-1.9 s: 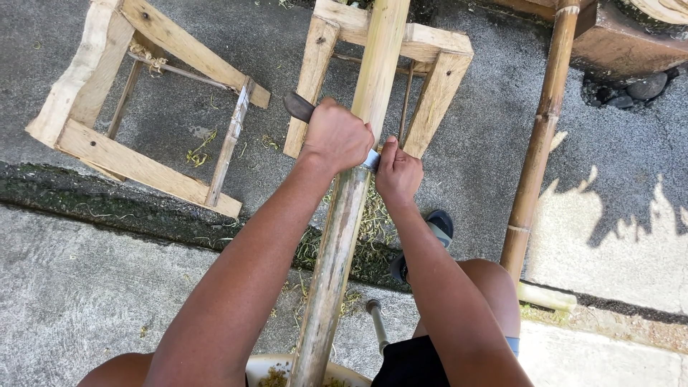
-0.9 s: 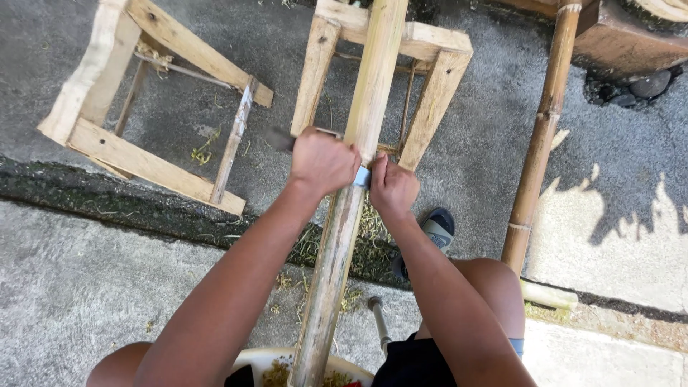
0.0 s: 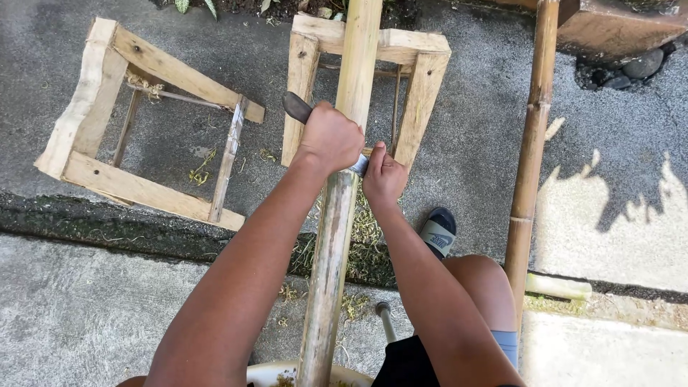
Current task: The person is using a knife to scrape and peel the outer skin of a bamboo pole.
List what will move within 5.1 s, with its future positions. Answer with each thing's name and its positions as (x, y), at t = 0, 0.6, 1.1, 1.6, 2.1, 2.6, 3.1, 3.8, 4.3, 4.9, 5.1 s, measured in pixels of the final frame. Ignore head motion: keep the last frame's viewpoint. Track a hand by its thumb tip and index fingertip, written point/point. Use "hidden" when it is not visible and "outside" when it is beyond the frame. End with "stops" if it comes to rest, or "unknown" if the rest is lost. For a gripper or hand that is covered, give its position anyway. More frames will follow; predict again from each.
knife with dark handle: (334, 141) (329, 143) (319, 160) (313, 178) (313, 186) (311, 207) (308, 236) (307, 252) (298, 271) (285, 321) (291, 263)
left hand: (352, 137)/(336, 148) (352, 135)/(332, 152) (345, 149)/(318, 173) (337, 164)/(310, 191) (335, 176)/(314, 200) (332, 199)/(306, 223) (325, 227)/(302, 252) (323, 244)/(299, 269) (315, 260)/(296, 284) (300, 302)/(289, 325) (307, 250)/(298, 265)
right hand: (381, 141)/(372, 169) (376, 142)/(371, 170) (369, 154)/(365, 181) (365, 170)/(363, 193) (363, 180)/(361, 203) (362, 198)/(359, 218) (355, 225)/(355, 240) (354, 241)/(354, 255) (345, 256)/(347, 270) (331, 311)/(342, 318) (326, 280)/(336, 266)

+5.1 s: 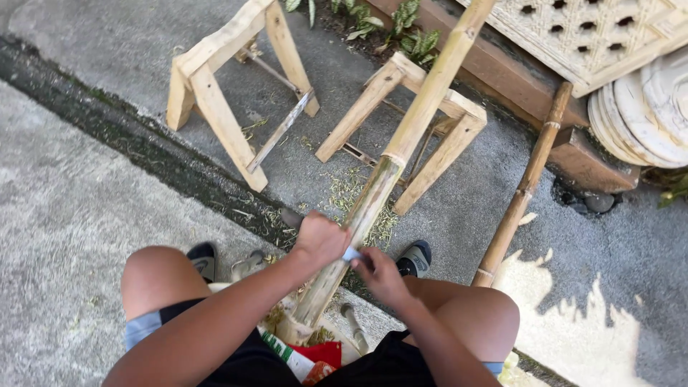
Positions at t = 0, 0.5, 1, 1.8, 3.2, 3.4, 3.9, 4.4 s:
knife with dark handle: (327, 241) (370, 138) (379, 138) (380, 137) (383, 141) (382, 142) (379, 143) (375, 146)
left hand: (344, 235)/(331, 245) (402, 156)/(375, 155) (391, 165)/(377, 148) (390, 166)/(381, 147) (391, 165)/(383, 152) (392, 165)/(383, 152) (390, 167)/(380, 154) (387, 170)/(374, 158)
right hand: (352, 263)/(359, 258) (391, 165)/(395, 166) (395, 170)/(398, 173) (395, 168)/(396, 173) (396, 169)/(398, 177) (395, 169)/(398, 177) (395, 171)/(396, 177) (391, 175)/(394, 181)

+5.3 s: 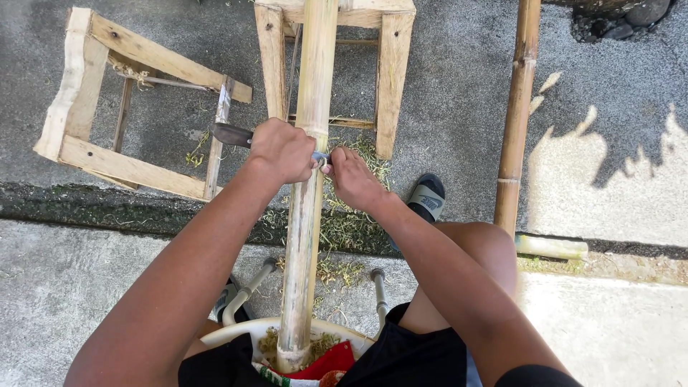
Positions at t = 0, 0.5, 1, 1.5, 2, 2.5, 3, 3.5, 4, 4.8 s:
knife with dark handle: (283, 149) (279, 159) (280, 190) (278, 204) (277, 242) (271, 275) (268, 300) (268, 327) (266, 260) (291, 114)
left hand: (305, 166)/(285, 164) (301, 177)/(279, 179) (306, 206)/(287, 201) (301, 217)/(281, 214) (301, 257)/(285, 255) (298, 285)/(282, 278) (293, 306)/(278, 300) (288, 333)/(279, 324) (294, 266)/(278, 258) (319, 131)/(297, 130)
right hand: (324, 163)/(333, 167) (322, 175)/(330, 180) (324, 201)/(331, 201) (319, 212)/(328, 210) (316, 250)/(325, 250) (318, 281)/(324, 281) (322, 302)/(323, 303) (321, 330)/(321, 317) (314, 261)/(322, 260) (337, 142)/(339, 139)

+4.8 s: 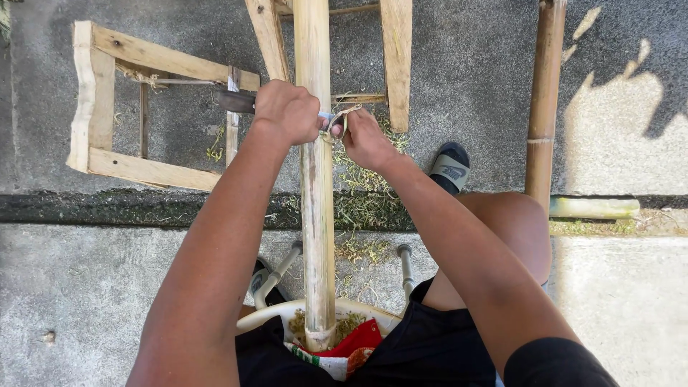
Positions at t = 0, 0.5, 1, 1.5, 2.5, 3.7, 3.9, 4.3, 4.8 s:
knife with dark handle: (290, 111) (291, 125) (292, 115) (291, 121) (292, 164) (287, 218) (284, 229) (281, 251) (279, 189)
left hand: (321, 125)/(297, 127) (319, 139)/(294, 143) (324, 124)/(307, 124) (323, 136)/(295, 138) (325, 169)/(300, 175) (320, 223)/(297, 225) (314, 233)/(294, 236) (316, 252)/(292, 254) (316, 193)/(290, 197)
right hand: (345, 132)/(347, 128) (345, 145)/(345, 143) (342, 130)/(346, 126) (344, 140)/(345, 138) (343, 173)/(342, 174) (346, 224)/(338, 225) (337, 232)/(335, 229) (336, 254)/(334, 250) (345, 194)/(331, 191)

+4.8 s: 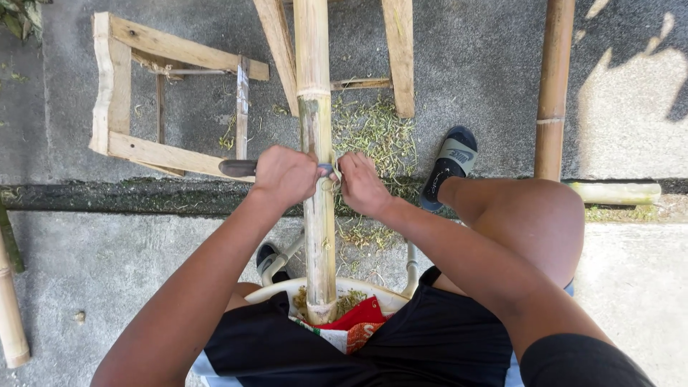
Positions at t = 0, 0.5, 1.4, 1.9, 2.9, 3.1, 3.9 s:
knife with dark handle: (288, 169) (287, 178) (288, 194) (284, 195) (285, 201) stops
left hand: (322, 172)/(299, 176) (318, 182)/(299, 185) (316, 194)/(298, 201) (316, 191)/(299, 197) (315, 196)/(297, 201) (314, 208)/(294, 212) (311, 202)/(299, 210)
right hand: (353, 174)/(339, 172) (342, 183)/(337, 180) (342, 196)/(337, 197) (337, 189)/(333, 191) (347, 197)/(337, 199) (354, 208)/(338, 208) (342, 202)/(337, 201)

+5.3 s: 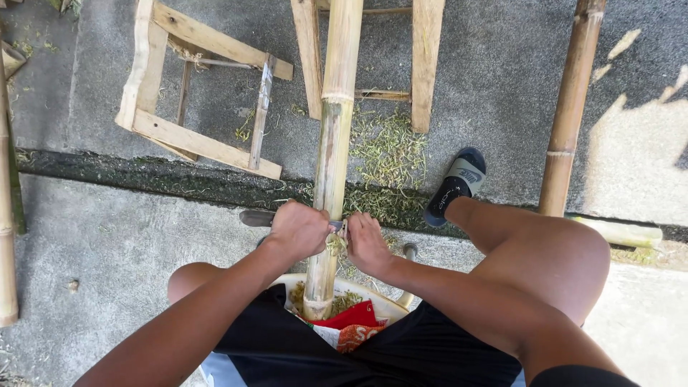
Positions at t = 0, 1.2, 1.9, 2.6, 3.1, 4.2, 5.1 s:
knife with dark handle: (304, 223) (304, 235) (297, 279) (292, 258) (372, 172) (376, 199) (378, 205)
pale scraped bamboo pole: (338, 98) (338, 98) (338, 98) (338, 98) (338, 98) (338, 98) (337, 79)
left hand: (324, 232)/(313, 228) (328, 241)/(316, 239) (324, 284)/(308, 283) (324, 251)/(307, 258) (357, 194)/(353, 195) (269, 257)/(275, 243) (349, 262)/(317, 233)
right hand: (360, 238)/(350, 232) (355, 241)/(348, 239) (348, 282)/(344, 281) (347, 244)/(351, 247) (390, 161)/(397, 173) (359, 223)/(370, 217) (367, 210)/(369, 222)

